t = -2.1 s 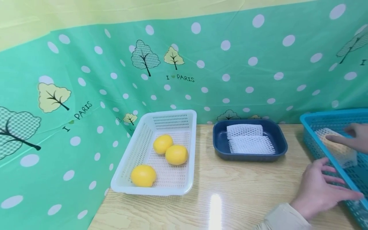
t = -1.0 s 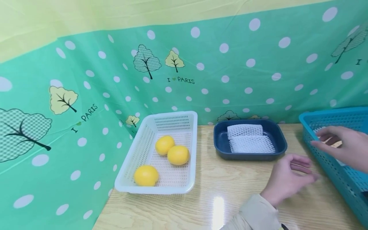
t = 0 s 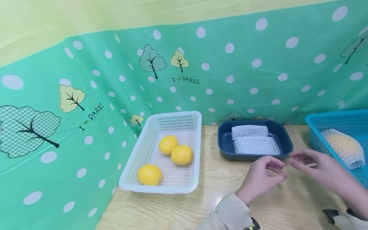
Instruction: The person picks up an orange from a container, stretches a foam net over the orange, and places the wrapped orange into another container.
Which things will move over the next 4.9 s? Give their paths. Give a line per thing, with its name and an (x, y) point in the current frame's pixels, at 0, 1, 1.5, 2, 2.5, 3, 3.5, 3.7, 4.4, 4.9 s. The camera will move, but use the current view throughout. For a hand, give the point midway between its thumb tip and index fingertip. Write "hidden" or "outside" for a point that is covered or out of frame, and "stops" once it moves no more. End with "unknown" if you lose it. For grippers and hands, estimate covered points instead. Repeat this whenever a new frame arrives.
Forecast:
left hand: (287, 173) (247, 162) (232, 149) (215, 134) (194, 128) (188, 144) (185, 153) (184, 154) (183, 155) (181, 149)
right hand: (290, 158) (255, 165) (236, 166) (218, 162) (204, 160) (196, 161) (194, 161) stops

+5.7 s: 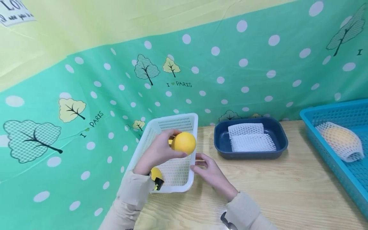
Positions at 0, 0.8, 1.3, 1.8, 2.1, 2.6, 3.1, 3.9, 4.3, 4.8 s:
orange: (184, 144) (193, 150) (201, 147) (212, 151) (218, 154) (227, 160) (231, 167) (236, 174) stops
left hand: (183, 145) (191, 150) (200, 148) (211, 150) (217, 154) (227, 159) (231, 167) (236, 175) stops
right hand: (189, 161) (193, 154) (203, 151) (214, 153) (220, 156) (230, 162) (232, 168) (237, 177) (237, 176) (238, 168)

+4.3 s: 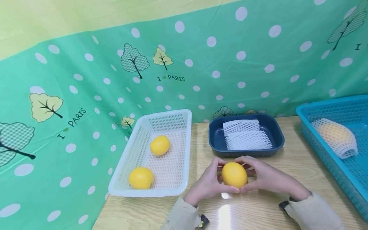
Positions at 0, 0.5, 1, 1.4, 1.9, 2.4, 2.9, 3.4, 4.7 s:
right hand: (235, 177) (236, 169) (237, 144) (235, 140) (238, 140) (240, 140) (240, 136) (245, 130) (249, 133)

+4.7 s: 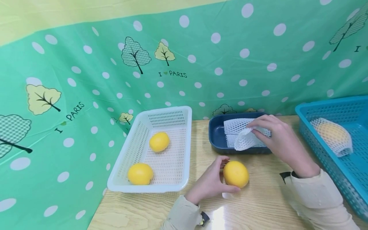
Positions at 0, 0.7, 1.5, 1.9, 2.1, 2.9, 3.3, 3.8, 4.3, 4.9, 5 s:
white foam net sleeve: (252, 137) (246, 141) (238, 146) (231, 135) (225, 140) (227, 136) (230, 133) (230, 134) (234, 137) (236, 147) (237, 145)
left hand: (234, 174) (232, 156) (226, 150) (221, 148) (227, 153) (222, 150) (220, 150) (223, 150) (225, 150) (221, 154) (221, 153)
right hand: (251, 131) (242, 137) (235, 140) (234, 142) (230, 145) (234, 143) (240, 139) (240, 142) (243, 146) (242, 149) (241, 146)

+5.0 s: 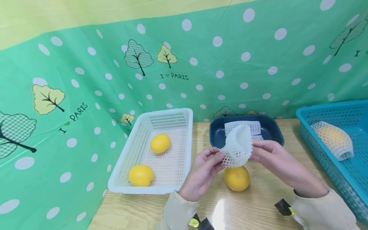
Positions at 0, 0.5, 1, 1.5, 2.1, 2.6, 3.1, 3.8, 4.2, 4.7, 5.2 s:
white foam net sleeve: (238, 146) (232, 149) (247, 162) (244, 162) (241, 169) (240, 170) (239, 172) (237, 170) stops
left hand: (221, 155) (225, 154) (230, 157) (224, 157) (221, 162) (222, 164) (223, 166) (222, 170) (223, 171) (224, 168) (234, 179)
right hand: (241, 147) (238, 149) (241, 150) (243, 156) (244, 159) (242, 161) (243, 164) (245, 165) stops

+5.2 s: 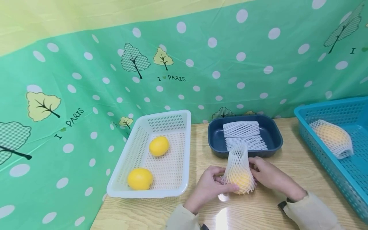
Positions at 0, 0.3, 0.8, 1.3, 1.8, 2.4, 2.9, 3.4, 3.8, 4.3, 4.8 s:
orange: (239, 179) (238, 178) (238, 177) (238, 177) (239, 177) (242, 179) (242, 177) (242, 167) (241, 165) (240, 163) (240, 162)
white foam net sleeve: (239, 169) (238, 169) (238, 170) (238, 173) (239, 174) (242, 177) (242, 176) (243, 169) (241, 168) (241, 165) (241, 164)
left hand: (233, 180) (233, 180) (233, 181) (233, 185) (234, 184) (238, 180) (238, 180) (236, 171) (233, 166) stops
right hand: (244, 167) (243, 165) (240, 174) (240, 177) (243, 174) (243, 177) (244, 177) (243, 163) (243, 159) (245, 153) (242, 157)

